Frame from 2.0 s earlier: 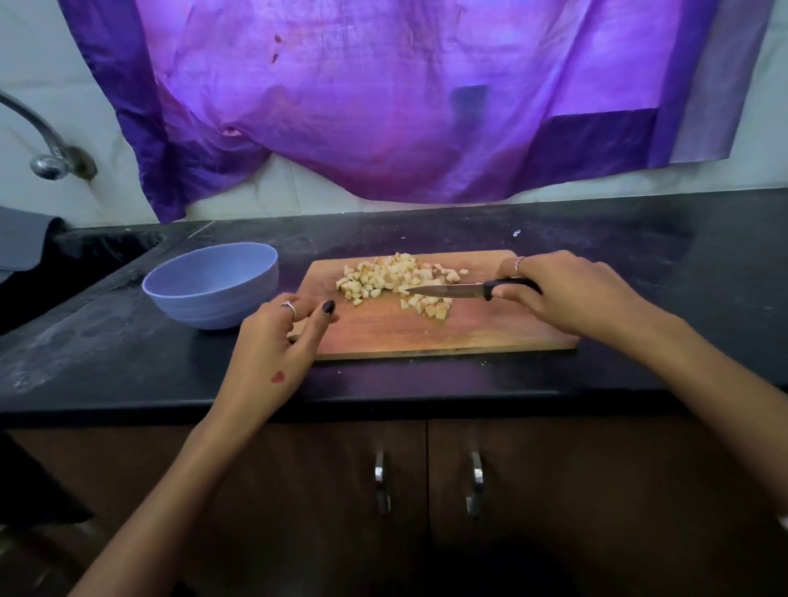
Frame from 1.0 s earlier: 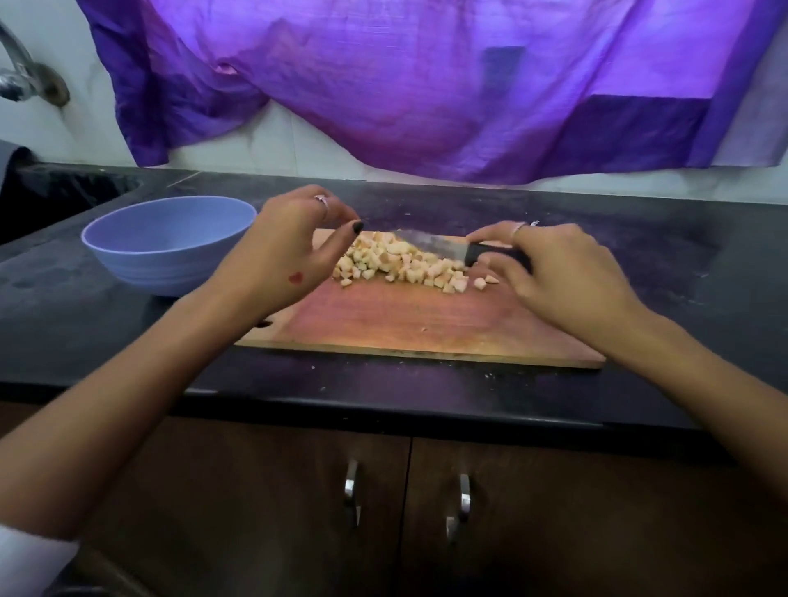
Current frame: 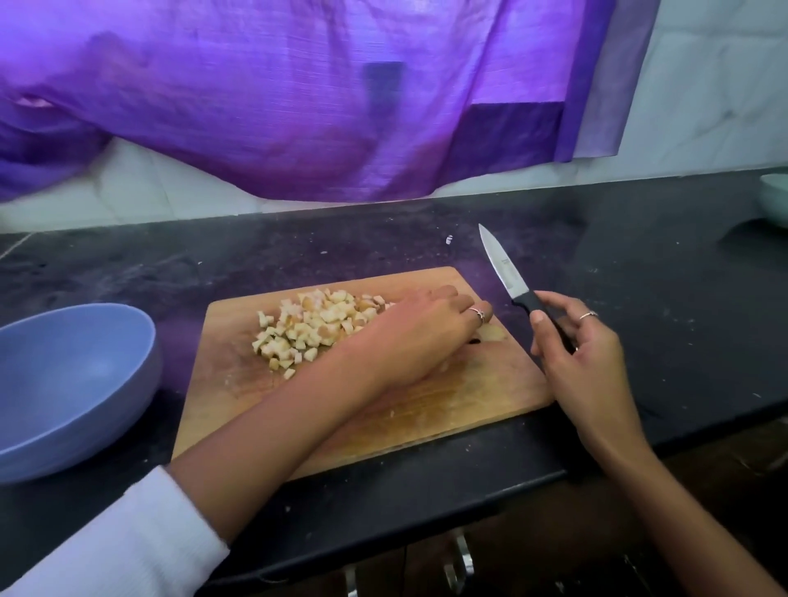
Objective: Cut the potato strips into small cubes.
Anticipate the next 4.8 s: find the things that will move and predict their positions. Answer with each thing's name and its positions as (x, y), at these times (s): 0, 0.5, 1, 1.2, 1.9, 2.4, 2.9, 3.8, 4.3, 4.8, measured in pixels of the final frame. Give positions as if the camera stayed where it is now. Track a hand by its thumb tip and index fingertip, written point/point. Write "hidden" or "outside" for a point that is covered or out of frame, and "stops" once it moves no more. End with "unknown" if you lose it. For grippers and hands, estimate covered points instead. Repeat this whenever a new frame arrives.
black-handled knife: (522, 297) (496, 307) (432, 380) (425, 394) (393, 417) (392, 409) (375, 413) (419, 415) (388, 412) (378, 401)
potato wedge: (428, 366) (347, 399) (358, 421) (350, 417) stops
left hand: (454, 327)/(478, 318) (365, 396)/(355, 392) (397, 419)/(366, 421) (381, 443)/(352, 407) (379, 435)/(341, 360) (376, 438)/(343, 361) (378, 436)/(341, 363) (380, 428)/(333, 364) (381, 429)/(340, 387) (383, 426)/(338, 386)
right hand: (535, 313)/(525, 296) (500, 338)/(505, 311) (440, 403)/(430, 376) (431, 410)/(411, 361) (405, 414)/(373, 398) (397, 405)/(358, 385) (380, 420)/(347, 387) (421, 416)/(391, 377) (387, 408)/(358, 395) (367, 398)/(348, 397)

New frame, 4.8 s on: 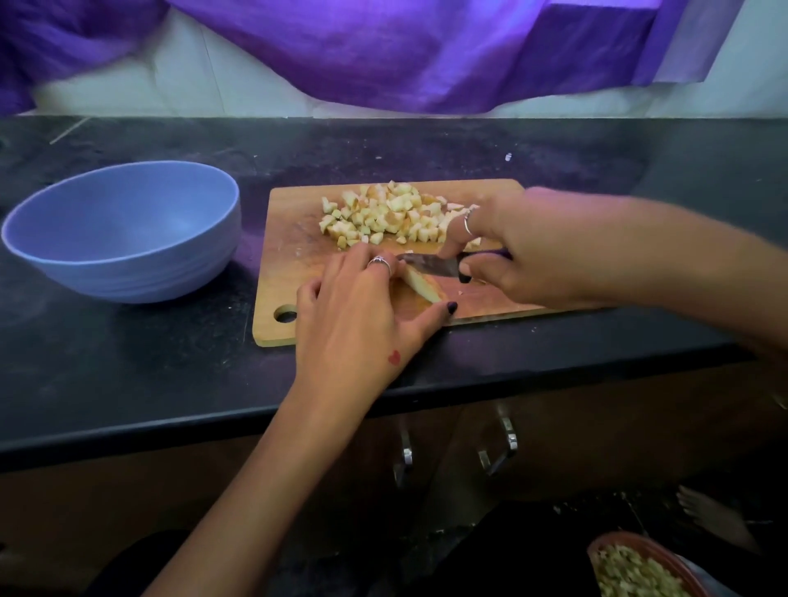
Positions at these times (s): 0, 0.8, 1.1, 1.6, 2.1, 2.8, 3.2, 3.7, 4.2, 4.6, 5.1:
black-handled knife: (458, 266) (496, 295) (485, 282) (461, 289) (471, 294) (466, 295) (535, 285) (498, 277) (515, 286) (511, 301) (466, 324)
potato wedge: (421, 284) (431, 287) (426, 279) (428, 282) (433, 284) (431, 280) (439, 285) (404, 284) (411, 283) (409, 300) (407, 297)
left hand: (457, 295)/(409, 262) (467, 293)/(418, 277) (459, 284)/(413, 261) (463, 313)/(419, 263) (463, 312)/(410, 265) (453, 310)/(407, 255) (421, 274)/(422, 266) (391, 277)/(393, 264) (401, 278)/(402, 264) (403, 270)/(406, 267) (432, 307)/(390, 260)
right hand: (449, 260)/(426, 263) (507, 277)/(502, 279) (486, 265)/(507, 287) (462, 289)/(495, 316) (476, 302)/(504, 322) (491, 296)/(481, 277) (544, 282)/(560, 303) (502, 280)/(482, 252) (528, 291)/(497, 259) (525, 308)/(504, 295) (472, 324)/(493, 364)

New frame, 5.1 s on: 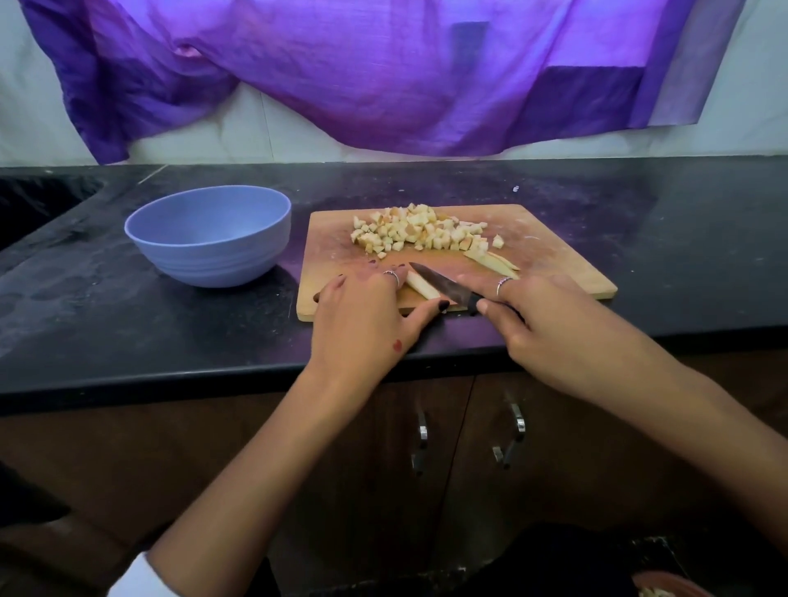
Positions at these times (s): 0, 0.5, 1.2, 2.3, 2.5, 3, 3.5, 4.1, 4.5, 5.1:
black-handled knife: (469, 298) (460, 292) (456, 289) (480, 292) (463, 281) (514, 294) (458, 294) (444, 287) (458, 282) (432, 289)
potato wedge: (422, 286) (424, 287) (430, 289) (437, 284) (435, 279) (429, 281) (415, 281) (412, 280) stops
left hand: (443, 291)/(409, 258) (437, 290)/(407, 254) (449, 301)/(404, 277) (451, 296)/(411, 261) (450, 296)/(411, 272) (409, 272)/(414, 265) (405, 279)/(407, 277) (405, 276)/(407, 278) (404, 278)/(408, 278) (399, 278)/(409, 267)
right hand: (474, 297)/(493, 330) (466, 280)/(442, 270) (469, 286)/(442, 277) (497, 303)/(455, 266) (501, 303)/(460, 262) (525, 296)/(512, 290) (470, 289)/(446, 269) (454, 282)/(432, 267) (469, 278)/(446, 254) (441, 283)/(415, 264)

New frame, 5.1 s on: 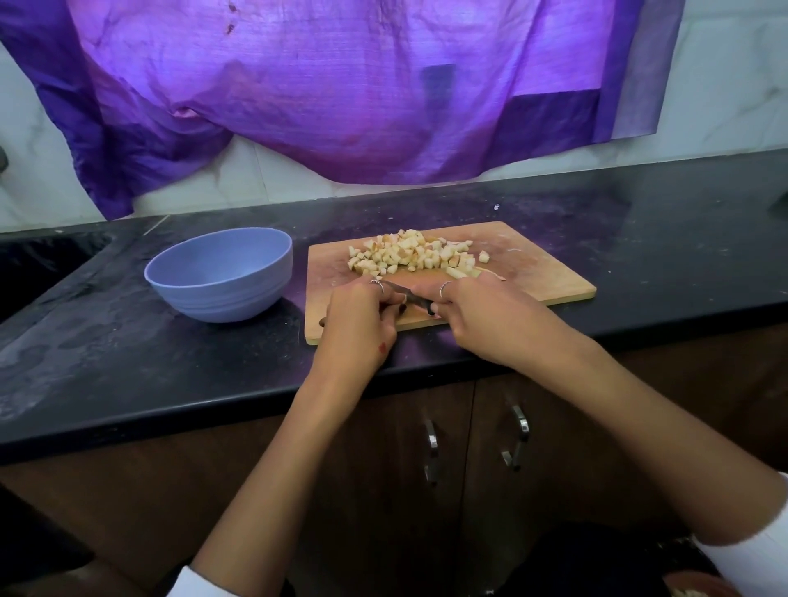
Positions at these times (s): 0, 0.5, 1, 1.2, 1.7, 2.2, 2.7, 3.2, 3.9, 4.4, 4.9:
black-handled knife: (427, 304) (430, 306) (438, 294) (427, 308) (417, 311) (457, 274) (456, 260) (526, 227) (512, 246) (494, 261) (463, 293)
potato strip: (457, 273) (457, 273) (457, 273) (457, 273) (457, 273) (457, 273) (457, 273) (457, 273) (486, 281) (420, 285) (410, 292)
left hand: (396, 298)/(404, 286) (395, 300)/(395, 297) (396, 299)/(385, 298) (393, 301)/(392, 300) (390, 302)/(390, 299) (405, 279)/(401, 274) (350, 268)/(365, 242) (424, 264)/(426, 251) (475, 258)/(460, 268) (412, 277)/(418, 270) (398, 293)/(398, 288)
right hand: (434, 298)/(410, 283) (438, 303)/(429, 298) (448, 293)/(421, 267) (432, 303)/(414, 292) (423, 301)/(399, 282) (464, 277)/(465, 273) (468, 255)/(462, 244) (538, 237)/(537, 236) (527, 252)/(526, 247) (507, 267)/(503, 261) (471, 300)/(451, 276)

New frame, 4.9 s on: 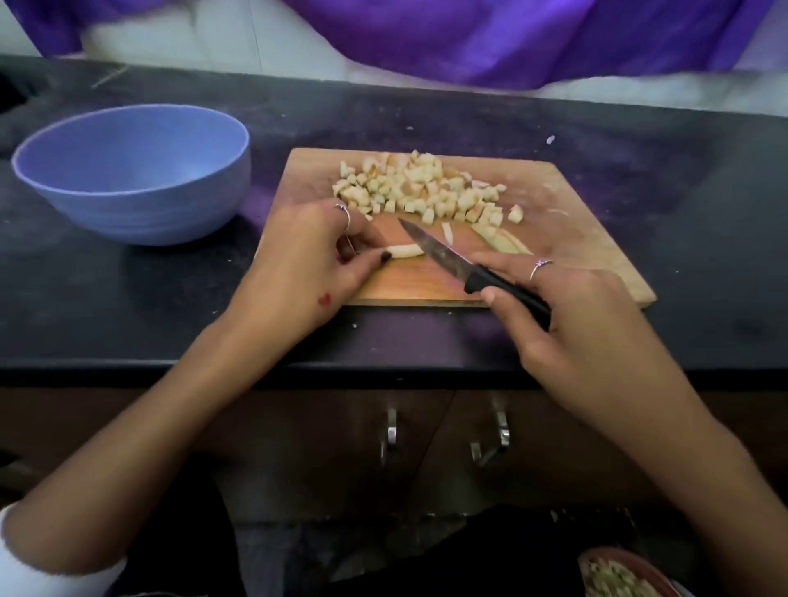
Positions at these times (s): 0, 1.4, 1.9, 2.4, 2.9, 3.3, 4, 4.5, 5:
black-handled knife: (472, 275) (443, 271) (439, 270) (435, 273) (444, 279) (418, 282) (396, 278) (459, 239) (463, 225)
potato strip: (401, 251) (403, 252) (400, 252) (400, 253) (398, 253) (389, 262) (397, 256) (402, 253) hidden
left hand: (385, 250)/(387, 240) (394, 249)/(389, 256) (395, 252)/(396, 260) (393, 250)/(397, 257) (397, 248)/(393, 258) (385, 256)/(384, 259) (370, 257)/(374, 259) (392, 223)/(376, 225) (340, 182)/(352, 159)
right hand: (481, 288)/(462, 245) (446, 282)/(442, 260) (441, 279)/(437, 261) (434, 274)/(424, 238) (442, 282)/(434, 248) (417, 289)/(419, 281) (393, 283)/(394, 259) (467, 242)/(477, 209) (482, 217)/(482, 212)

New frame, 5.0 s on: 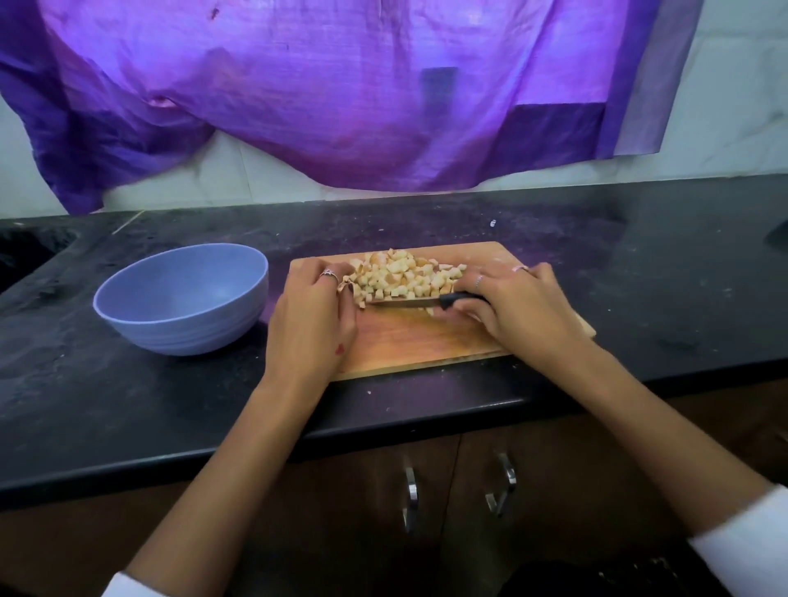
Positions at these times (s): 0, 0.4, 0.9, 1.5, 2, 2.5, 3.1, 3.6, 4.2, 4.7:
black-handled knife: (440, 300) (472, 287) (502, 266) (532, 248) (459, 319) (455, 351) (454, 348) (445, 345) (447, 347) (440, 348)
potato strip: (470, 311) (470, 311) (487, 321) (454, 299) (402, 334) (393, 338) (394, 338) (399, 335) stops
left hand: (342, 283)/(347, 265) (353, 292)/(359, 269) (479, 312)/(505, 295) (444, 299)/(451, 293) (394, 320)/(397, 314) (380, 335)/(378, 322) (378, 331)/(380, 319) (392, 328)/(395, 320) (389, 327)/(393, 334) (389, 325)/(391, 320)
right hand: (452, 293)/(452, 288) (493, 281)/(487, 264) (520, 276)/(515, 274) (547, 261)/(544, 252) (466, 327)/(465, 311) (460, 351)/(462, 354) (463, 348)/(472, 363) (444, 345)/(437, 323) (448, 350)/(442, 339) (439, 353)/(435, 324)

